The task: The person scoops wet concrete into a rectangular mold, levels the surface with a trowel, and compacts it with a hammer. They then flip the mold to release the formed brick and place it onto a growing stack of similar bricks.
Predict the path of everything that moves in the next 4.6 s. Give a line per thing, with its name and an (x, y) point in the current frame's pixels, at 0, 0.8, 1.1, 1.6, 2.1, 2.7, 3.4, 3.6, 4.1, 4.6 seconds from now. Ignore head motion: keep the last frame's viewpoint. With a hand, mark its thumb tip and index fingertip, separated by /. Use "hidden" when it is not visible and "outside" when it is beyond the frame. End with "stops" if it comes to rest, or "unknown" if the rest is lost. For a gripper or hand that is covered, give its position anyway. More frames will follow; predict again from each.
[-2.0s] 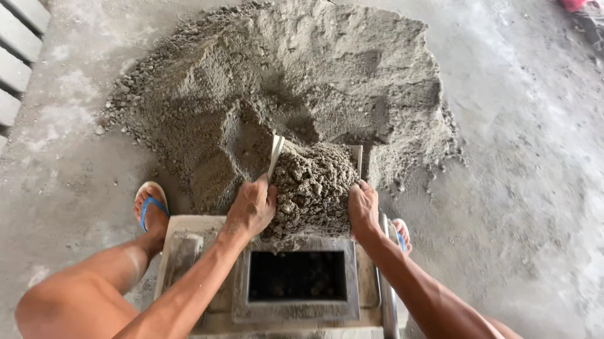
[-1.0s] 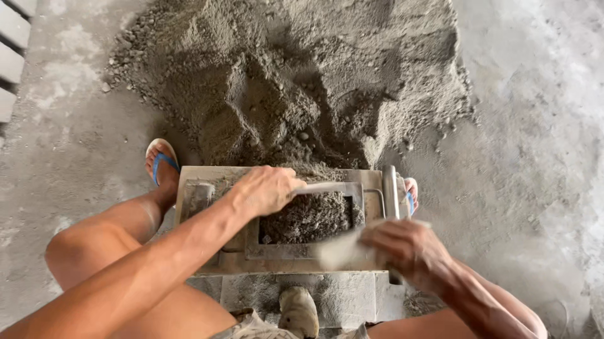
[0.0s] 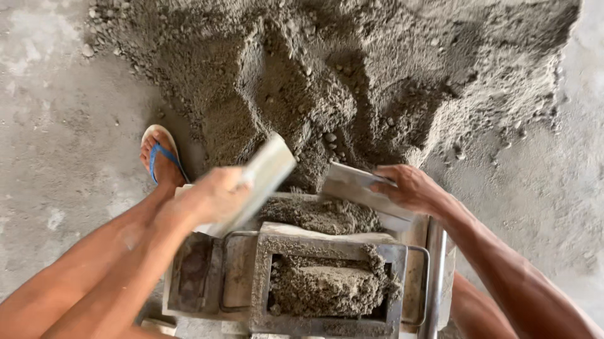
pale rectangular scraper: (253, 184) (242, 211) (258, 199) (294, 240) (344, 257) (246, 191) (234, 180) (233, 180) (236, 204) (291, 226)
brownish rectangular scraper: (368, 195) (313, 196) (321, 199) (380, 232) (406, 215) (432, 197) (346, 191) (307, 195) (327, 200) (336, 237)
left hand: (252, 195)/(248, 205) (234, 232)/(228, 237) (252, 278)/(247, 255) outside/(284, 322) outside/(352, 326) (233, 236)/(232, 215) (220, 187)/(215, 195) (221, 189)/(206, 210) (223, 245)/(219, 255) (275, 338)/(278, 298)
right hand: (375, 196)/(371, 193) (318, 210)/(313, 198) (350, 258)/(331, 243) outside/(403, 326) outside (459, 237)/(460, 239) (353, 194)/(352, 181) (320, 191)/(313, 183) (338, 232)/(336, 226) (394, 337)/(371, 324)

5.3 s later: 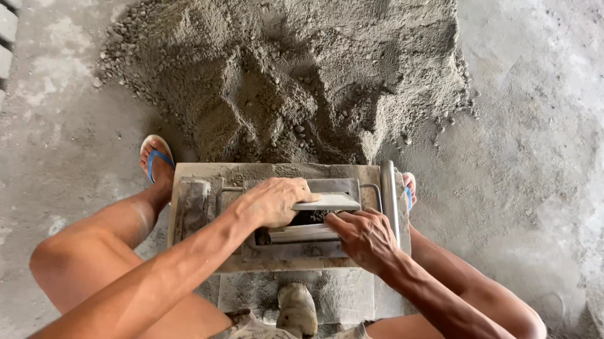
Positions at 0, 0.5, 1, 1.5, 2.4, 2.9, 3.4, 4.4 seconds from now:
pale rectangular scraper: (321, 202) (204, 217) (280, 128) stops
brownish rectangular scraper: (307, 233) (393, 243) (341, 129) stops
steel rod: (390, 212) (390, 212) (390, 212) (390, 212) (390, 212) (390, 212) (390, 212) (450, 202)
wooden press block with handle: hidden hidden hidden hidden outside outside (303, 206) (330, 223)
left hand: (296, 212)/(317, 207) (206, 218)/(201, 215) (248, 135)/(238, 136) (225, 192)/(218, 202) outside (26, 301)/(11, 268) (332, 224)/(317, 197) (351, 237)/(336, 200)
right hand: (350, 234)/(333, 234) (390, 235)/(388, 240) (388, 149)/(392, 145) (386, 213)/(379, 215) (88, 320)/(93, 321) (46, 235)/(53, 227) (393, 204)/(404, 197) (443, 195)/(436, 190)

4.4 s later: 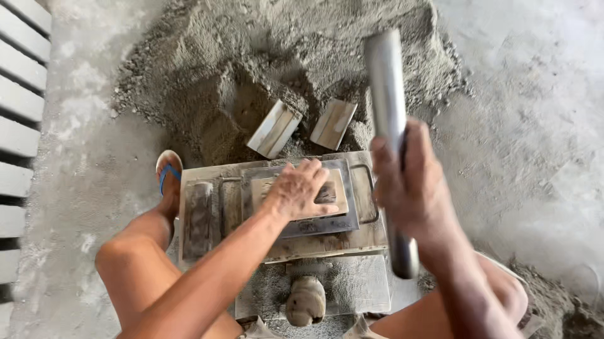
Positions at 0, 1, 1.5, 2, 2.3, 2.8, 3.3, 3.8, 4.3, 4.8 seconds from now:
steel rod: (394, 155) (327, 195) (301, 233) (308, 256) (364, 236) (362, 212) stops
wooden press block with handle: (302, 195) (285, 195) (288, 195) (288, 204) (296, 186) (295, 195) (152, 181) outside hidden hidden
left hand: (332, 212)/(316, 180) (263, 235)/(259, 184) (268, 235)/(261, 185) (266, 232)/(262, 180) (304, 217)/(294, 171) (308, 216)/(298, 178) (162, 207)/(143, 177) outside (180, 196)/(181, 176) (255, 212)/(259, 186)
right hand: (382, 148)/(383, 147) (307, 203)/(304, 213) (304, 208)/(299, 224) (295, 233)/(293, 252) (351, 213)/(348, 233) (375, 220)/(372, 222) (190, 196)/(166, 162) outside/(108, 327) (225, 223)/(219, 209) (275, 209)/(279, 180)

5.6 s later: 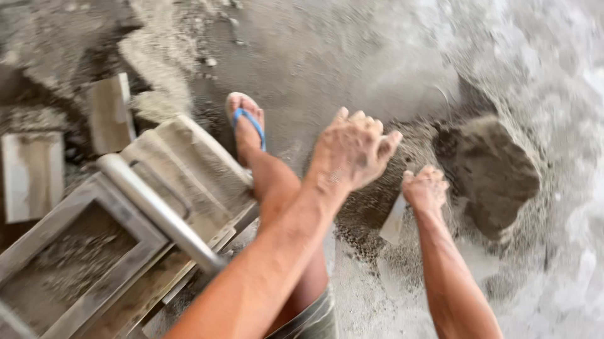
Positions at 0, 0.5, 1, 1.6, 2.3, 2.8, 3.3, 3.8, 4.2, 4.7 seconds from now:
thin flat metal sheet: (396, 218) (427, 259) (399, 250) (440, 161) (45, 295) outside (53, 275) (51, 219) (72, 251) outside
left hand: (398, 146)/(371, 143) (442, 224)/(426, 215) (443, 224)/(425, 213) (408, 151)/(401, 133) outside outside outside outside outside outside
right hand: (405, 182)/(426, 179) (431, 270)/(443, 272) (393, 254)/(400, 254) (434, 185)/(445, 189) (49, 333)/(108, 287) outside (67, 286)/(81, 240) (63, 216)/(68, 198) (79, 264)/(103, 246) outside

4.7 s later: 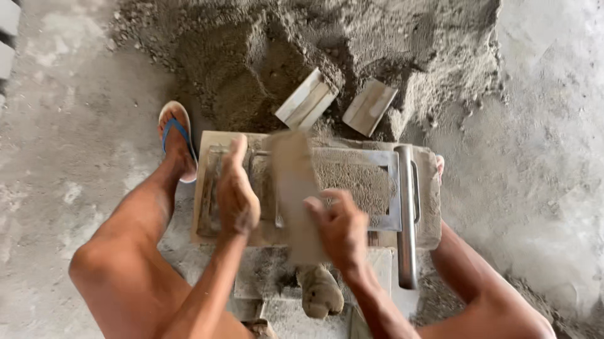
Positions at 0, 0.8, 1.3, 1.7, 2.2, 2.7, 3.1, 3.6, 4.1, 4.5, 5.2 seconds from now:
thin flat metal sheet: (298, 196) (413, 167) (373, 162) (359, 175) (372, 194) (411, 178) (401, 199) (339, 192) (393, 180) outside hidden
left hand: (238, 172)/(244, 142) (318, 168)/(320, 144) (316, 161)/(312, 135) (294, 173)/(293, 145) (315, 174)/(318, 149) (324, 173)/(321, 145) (324, 170)/(319, 143) (320, 176)/(312, 147) (362, 139)/(385, 126) outside (581, 237)/(559, 242)
right hand: (318, 204)/(328, 199) (430, 179)/(435, 173) (398, 171)/(397, 159) (374, 195)/(382, 194) (376, 209)/(397, 190) (422, 187)/(432, 181) (408, 211)/(418, 209) (354, 213)/(355, 201) (412, 211)/(405, 199) outside (590, 297)/(577, 297)

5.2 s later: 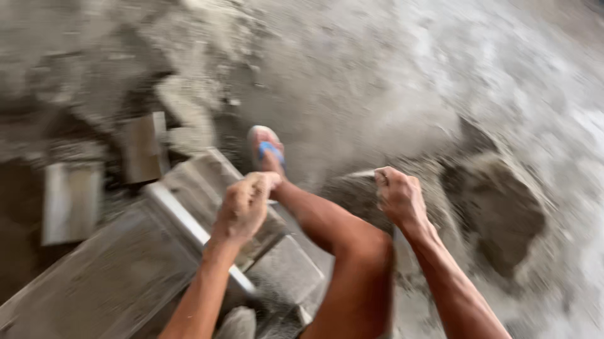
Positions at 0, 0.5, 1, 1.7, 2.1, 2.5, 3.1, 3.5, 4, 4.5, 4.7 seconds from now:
steel rod: (196, 237) (196, 237) (196, 237) (200, 247) (193, 249) (160, 259) outside outside outside outside outside
dark metal press plate with handle: outside outside outside (108, 281) (117, 276) (116, 276) (102, 291) (99, 293) (100, 289) (107, 289) (105, 289)
left hand: (271, 180)/(280, 187) outside outside (107, 302)/(77, 280) (116, 297)/(88, 270) (123, 294)/(89, 259) outside/(27, 316) outside/(26, 316) outside/(25, 315) outside/(26, 313) outside/(23, 316)
right hand: (376, 182)/(375, 186) outside (79, 321)/(71, 295) (204, 239)/(208, 249) (193, 237)/(201, 234) (132, 257)/(150, 230) outside outside outside outside outside

